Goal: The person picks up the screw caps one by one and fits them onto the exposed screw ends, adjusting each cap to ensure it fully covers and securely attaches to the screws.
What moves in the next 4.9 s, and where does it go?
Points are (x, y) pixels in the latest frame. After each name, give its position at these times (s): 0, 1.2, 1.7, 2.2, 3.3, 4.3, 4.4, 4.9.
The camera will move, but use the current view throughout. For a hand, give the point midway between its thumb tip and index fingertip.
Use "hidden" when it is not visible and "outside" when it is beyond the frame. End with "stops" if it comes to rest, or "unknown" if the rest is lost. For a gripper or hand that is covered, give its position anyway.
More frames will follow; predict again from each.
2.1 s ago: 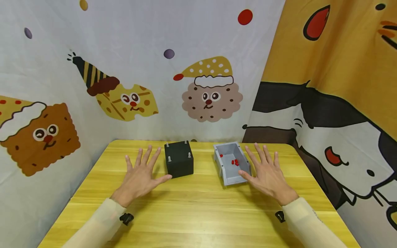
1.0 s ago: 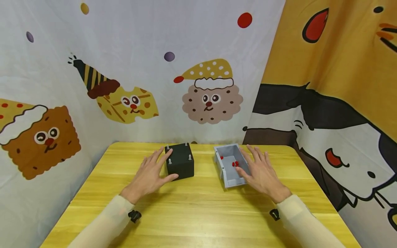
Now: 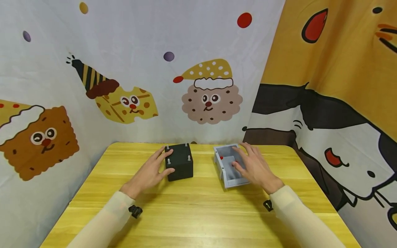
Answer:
right hand: (234, 156) (228, 157) (225, 158) (224, 158) (223, 160) (222, 159) stops

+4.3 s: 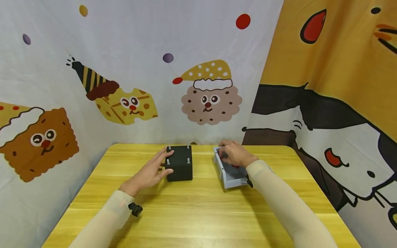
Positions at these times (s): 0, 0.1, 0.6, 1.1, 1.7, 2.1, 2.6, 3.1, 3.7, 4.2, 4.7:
small red screw cap: hidden hidden hidden (219, 152) (215, 151) (211, 150) (205, 148) (201, 146) (196, 143) (191, 143) (189, 142)
right hand: (222, 160) (222, 160) (222, 157) (221, 154) (217, 153) (212, 152) (206, 151) (201, 148) (196, 145) (192, 143) (188, 142)

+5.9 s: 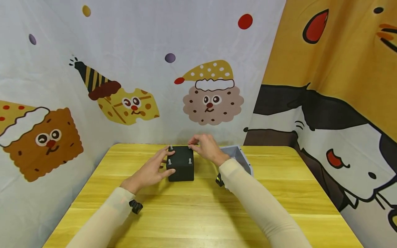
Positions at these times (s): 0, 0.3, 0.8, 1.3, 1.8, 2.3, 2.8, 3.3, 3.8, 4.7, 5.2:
right hand: (189, 146) (189, 145) (189, 146) (196, 148) (211, 148) (223, 148) (230, 154) (234, 160) (235, 165) (236, 166) (236, 162)

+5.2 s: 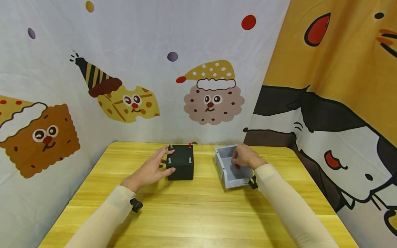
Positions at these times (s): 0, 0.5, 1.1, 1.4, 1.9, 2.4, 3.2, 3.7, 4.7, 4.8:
small red screw cap: (233, 163) (231, 160) (230, 155) (229, 153) (225, 155) (221, 156) (213, 159) (208, 159) (200, 156) (198, 156)
right hand: (235, 163) (235, 163) (234, 156) (232, 154) (227, 156) (222, 158) (214, 161) (207, 160) (199, 158) (198, 157)

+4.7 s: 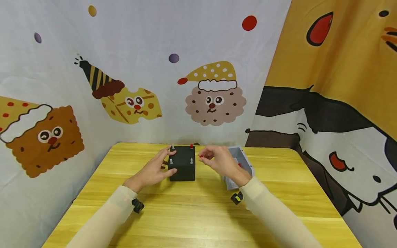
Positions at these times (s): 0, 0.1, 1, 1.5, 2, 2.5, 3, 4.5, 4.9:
small red screw cap: (201, 157) (200, 157) (190, 159) (190, 161) (191, 161) (190, 161) (191, 162) stops
right hand: (200, 159) (199, 158) (190, 160) (190, 161) (190, 162) (190, 163) (190, 164) (192, 163) (194, 163)

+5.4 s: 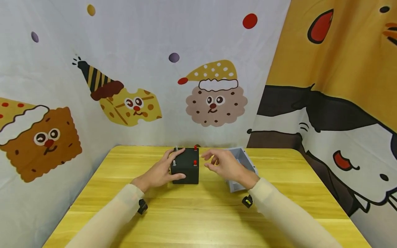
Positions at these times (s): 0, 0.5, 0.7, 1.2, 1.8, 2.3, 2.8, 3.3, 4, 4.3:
right hand: (204, 162) (215, 159) (221, 155) (231, 155) (238, 161) (242, 167) (242, 167) (243, 169) (243, 165) (242, 163)

